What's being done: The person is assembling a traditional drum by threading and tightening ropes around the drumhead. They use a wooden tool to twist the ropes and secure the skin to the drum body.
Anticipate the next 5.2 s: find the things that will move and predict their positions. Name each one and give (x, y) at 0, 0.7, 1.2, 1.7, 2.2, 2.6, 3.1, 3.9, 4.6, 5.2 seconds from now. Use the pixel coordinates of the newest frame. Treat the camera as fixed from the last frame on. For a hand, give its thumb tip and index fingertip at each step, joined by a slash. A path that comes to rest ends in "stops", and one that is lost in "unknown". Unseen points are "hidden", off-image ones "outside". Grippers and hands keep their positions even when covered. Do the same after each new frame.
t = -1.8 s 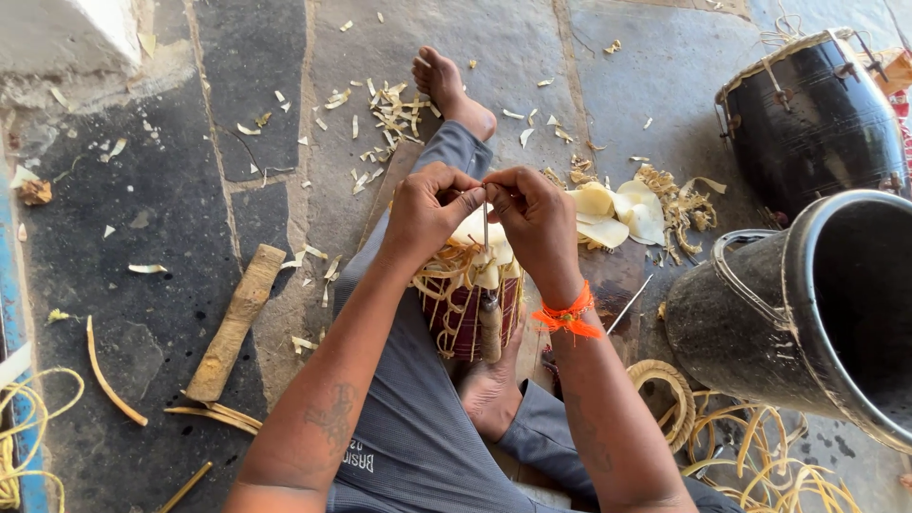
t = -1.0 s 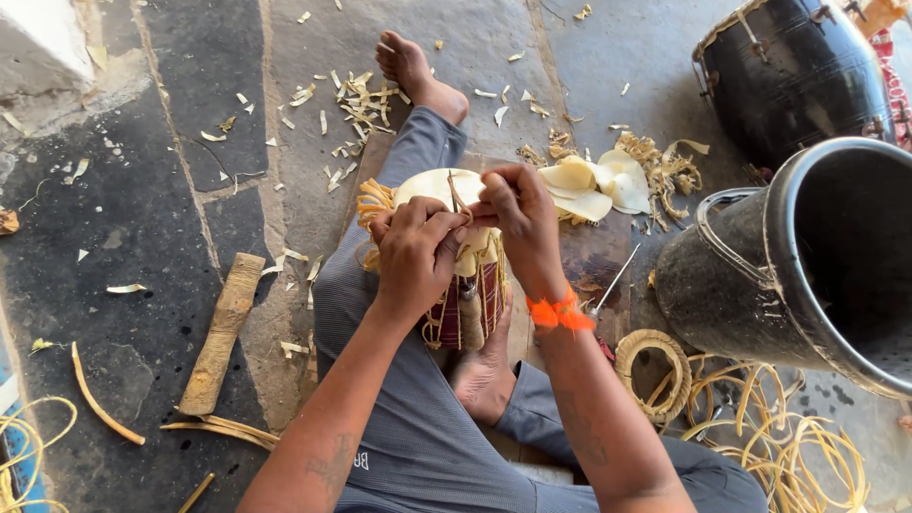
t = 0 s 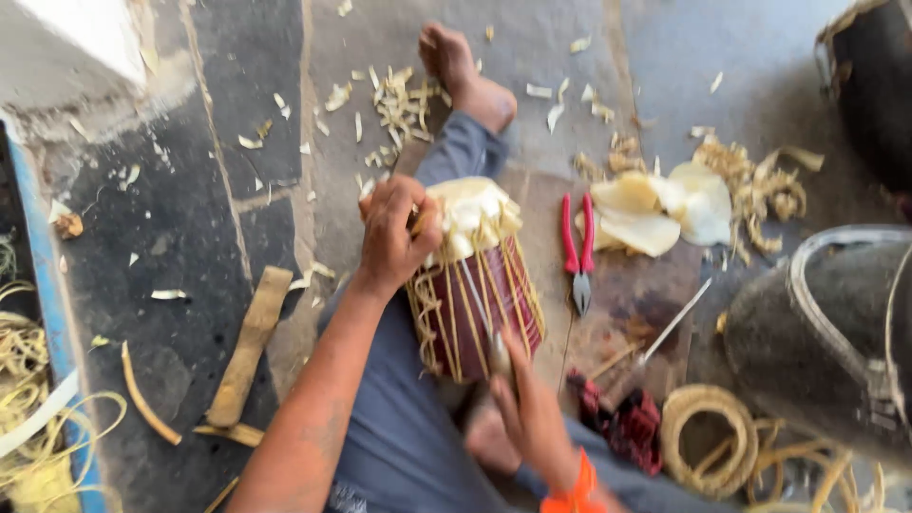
small maroon drum with hide head: (470, 278) (474, 265) (472, 261) (480, 257) (469, 271) (454, 278) (457, 279) (462, 273) (448, 296) (498, 398)
awl with light wooden handle: (493, 339) (523, 313) (527, 294) (505, 300) (481, 304) (473, 283) (481, 300) stops
long rawhide lacing strip: (416, 217) (421, 197) (418, 194) (421, 185) (432, 203) (427, 208) (438, 185) (435, 198) (486, 333) outside
left hand: (447, 221)/(427, 208) (440, 199)/(435, 197) (439, 194)/(435, 192) (448, 188)/(430, 188) (463, 193)/(428, 182) (454, 197)/(425, 196) (444, 202)/(434, 210) (450, 192)/(456, 184) (461, 274)/(461, 263) outside
right hand: (492, 381)/(505, 332) (527, 347)/(535, 307) (525, 318)/(541, 289) (507, 330)/(517, 306) (487, 343)/(501, 306) (470, 314)/(497, 278) (471, 346)/(498, 297) (480, 303)/(490, 287) (512, 402)/(487, 390) outside

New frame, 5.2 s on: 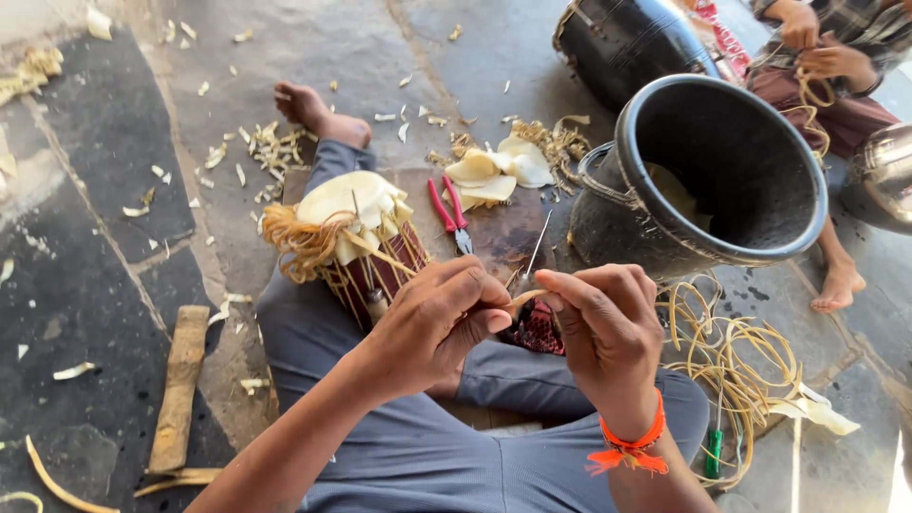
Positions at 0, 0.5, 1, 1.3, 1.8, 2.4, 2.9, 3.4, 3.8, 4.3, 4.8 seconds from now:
small maroon drum with hide head: (356, 239) (356, 239) (362, 252) (358, 249) (353, 251) (356, 267) (345, 267) (344, 265) (368, 255) (365, 258) (369, 249)
awl with light wooden handle: (373, 292) (368, 294) (363, 296) (359, 293) (353, 294) (355, 294) (355, 294) (355, 294) (376, 275) (421, 303) (407, 316)
long rawhide lacing strip: (522, 299) (495, 272) (331, 194) (322, 195) (321, 195) (337, 201) (339, 205) (317, 207) (303, 214) (290, 214) (298, 216)
left hand: (510, 323)/(498, 309) (476, 301)/(493, 264) (338, 187)/(330, 186) (327, 189)/(321, 190) (325, 193)/(317, 192) (332, 198)/(323, 199) (340, 229)/(342, 223) (322, 221)/(313, 214) (314, 199)/(299, 207) (316, 205)/(298, 204) (310, 205)/(306, 207)
right hand: (545, 292)/(547, 274) (492, 271)/(511, 259) (352, 329)/(375, 295) (354, 328)/(374, 295) (349, 328)/(370, 296) (343, 199)/(344, 191) (351, 199)/(355, 199) (359, 208)/(359, 197) (388, 309)/(379, 281) (442, 322)/(423, 307) (433, 331)/(409, 330)

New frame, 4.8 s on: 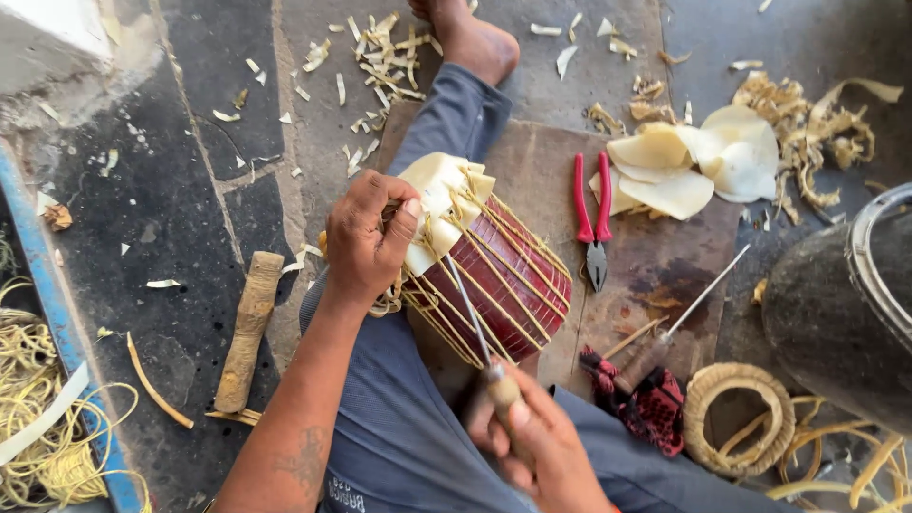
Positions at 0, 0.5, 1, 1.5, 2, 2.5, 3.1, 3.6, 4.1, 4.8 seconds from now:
small maroon drum with hide head: (477, 256) (457, 242) (454, 251) (457, 267) (445, 283) (454, 299) (454, 310) (450, 327) (436, 405) (388, 393)
awl with light wooden handle: (492, 368) (484, 340) (479, 334) (477, 331) (471, 328) (446, 301) (436, 332) (679, 419) (644, 470) (644, 470)
long rawhide lacing strip: (393, 211) hidden hidden hidden hidden (394, 129) (356, 139) (399, 259) (447, 394) hidden
left hand: (413, 200)/(408, 198) (417, 201)/(422, 191) (419, 202)/(425, 188) (412, 200)/(412, 183) (416, 199)/(408, 198) (402, 176)/(399, 179) (373, 166)/(380, 182) (440, 207)/(419, 211) (470, 379)/(454, 371) (472, 378)/(449, 370)
right hand: (514, 406)/(491, 369) (495, 369)/(507, 332) (476, 361)/(496, 326) (504, 393)/(521, 358) (499, 382)/(522, 341) (447, 350)/(467, 287) (435, 372)/(458, 316) (639, 429)/(689, 408) outside (896, 368)/(902, 343)

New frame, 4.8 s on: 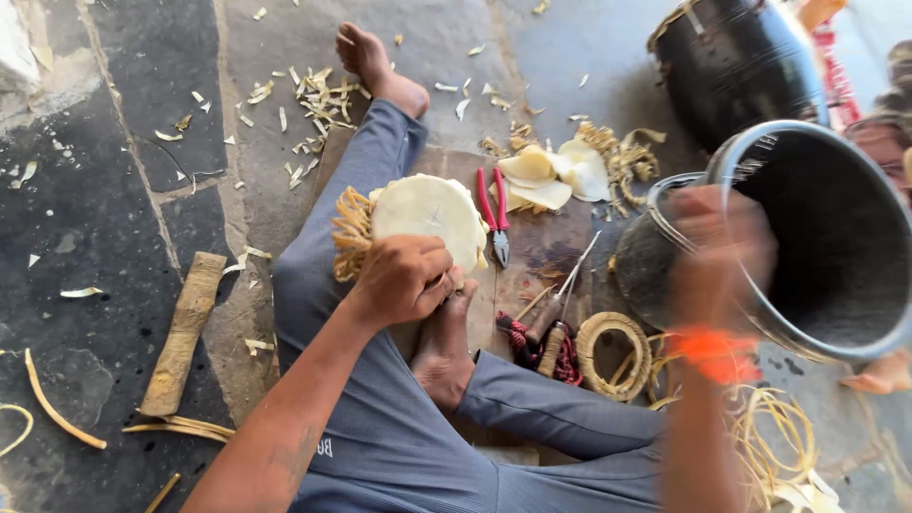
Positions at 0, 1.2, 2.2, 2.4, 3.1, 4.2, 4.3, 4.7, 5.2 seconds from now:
small maroon drum with hide head: (422, 235) (457, 234) (431, 231) (419, 237) (419, 237) (486, 228) (488, 231) (474, 244) (433, 226)
red and black patterned cloth: (539, 349) (539, 349) (554, 317) (603, 332) (497, 390) (455, 266) (454, 269) (443, 297) outside
long rawhide lacing strip: hidden (449, 311) (400, 311) (385, 336) (443, 377) (369, 293) (387, 292) (372, 315) (512, 370)
left hand: (458, 271)/(440, 273) (458, 350)/(447, 323) (402, 265)/(398, 252) (371, 306)/(376, 290) (381, 410)/(385, 406) unknown
right hand: (694, 223)/(693, 212) (452, 274)/(433, 274) (562, 333)/(565, 332) (627, 353)/(634, 345) (519, 346)/(510, 328) (460, 281)/(469, 261) (457, 279)/(465, 263) (447, 303)/(440, 282) (584, 464)/(586, 447)

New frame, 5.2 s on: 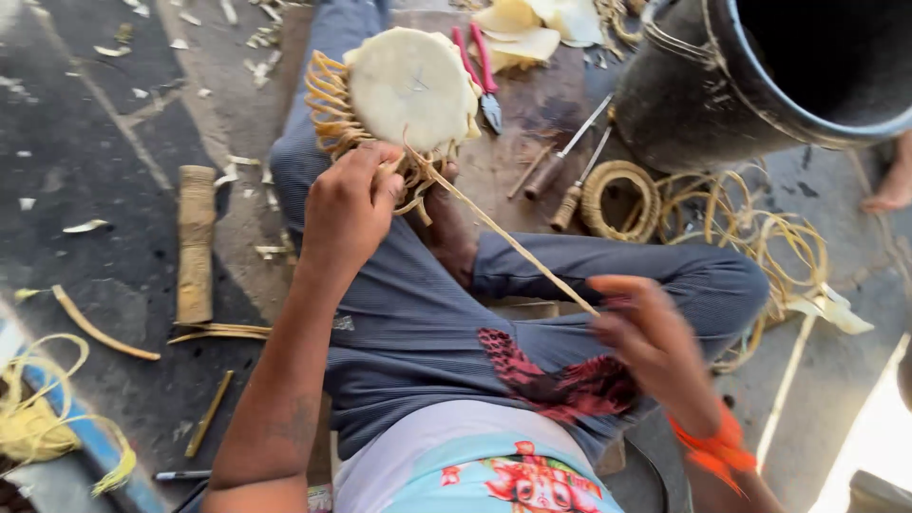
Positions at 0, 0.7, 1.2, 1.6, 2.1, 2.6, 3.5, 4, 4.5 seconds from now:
small maroon drum with hide head: (406, 97) (412, 99) (409, 87) (419, 99) (397, 99) (390, 78) (442, 102) (449, 119) (447, 110)
red and black patterned cloth: (563, 382) (461, 287) (503, 356) (469, 406) (482, 348) (504, 263) (470, 168) (461, 148) (490, 126)
long rawhide lacing strip: (513, 242) (466, 218) (472, 247) (483, 254) (435, 312) (396, 168) (422, 154) (390, 203) (428, 168)
left hand: (394, 178)/(388, 160) (400, 179)/(397, 174) (409, 132)/(404, 137) (433, 138)/(426, 134) (427, 195)/(435, 195) (386, 164)/(384, 157) (421, 179)/(427, 176) (364, 163)/(371, 162) (393, 149)/(387, 161)
right hand: (596, 321)/(597, 307) (539, 260)/(528, 270) (547, 355)/(544, 365) (549, 375)/(539, 382) (469, 401)/(465, 402) (456, 168)/(471, 138) (437, 186)/(437, 168) (416, 170)/(422, 148) (447, 143)/(444, 136)

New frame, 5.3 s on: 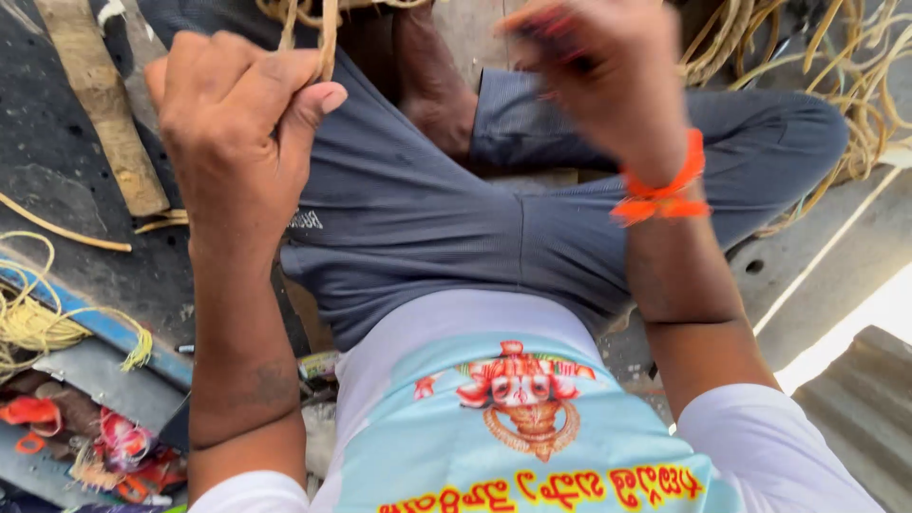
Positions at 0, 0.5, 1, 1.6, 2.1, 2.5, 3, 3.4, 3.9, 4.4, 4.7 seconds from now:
red and black patterned cloth: (556, 38) (435, 139) (425, 174) (356, 137) (453, 177) (421, 152) (445, 182) (421, 160) (421, 163) (323, 175) (300, 127)
long rawhide lacing strip: (328, 40) (391, 84) (360, 121) (271, 66) (212, 79) (226, 89) (363, 102) (372, 55) (384, 73) (283, 115) (270, 80)
left hand: (351, 107)/(323, 77) (327, 107)/(257, 51) (303, 52)/(300, 66) (235, 144)/(251, 121) (194, 115)/(189, 98) (115, 92)/(116, 84) (349, 203)/(347, 181) (332, 116)/(339, 95) (307, 44)/(286, 51) (196, 96)/(190, 137) (256, 80)/(221, 89)
right hand: (529, 57)/(524, 38) (415, 203)/(367, 158) (427, 188)/(366, 151) (369, 133)/(354, 49) (449, 206)/(436, 180) (425, 176)/(411, 161) (458, 190)/(421, 119) (419, 107)/(414, 110) (420, 125)/(418, 130) (337, 166)/(297, 129) (336, 134)/(282, 86)

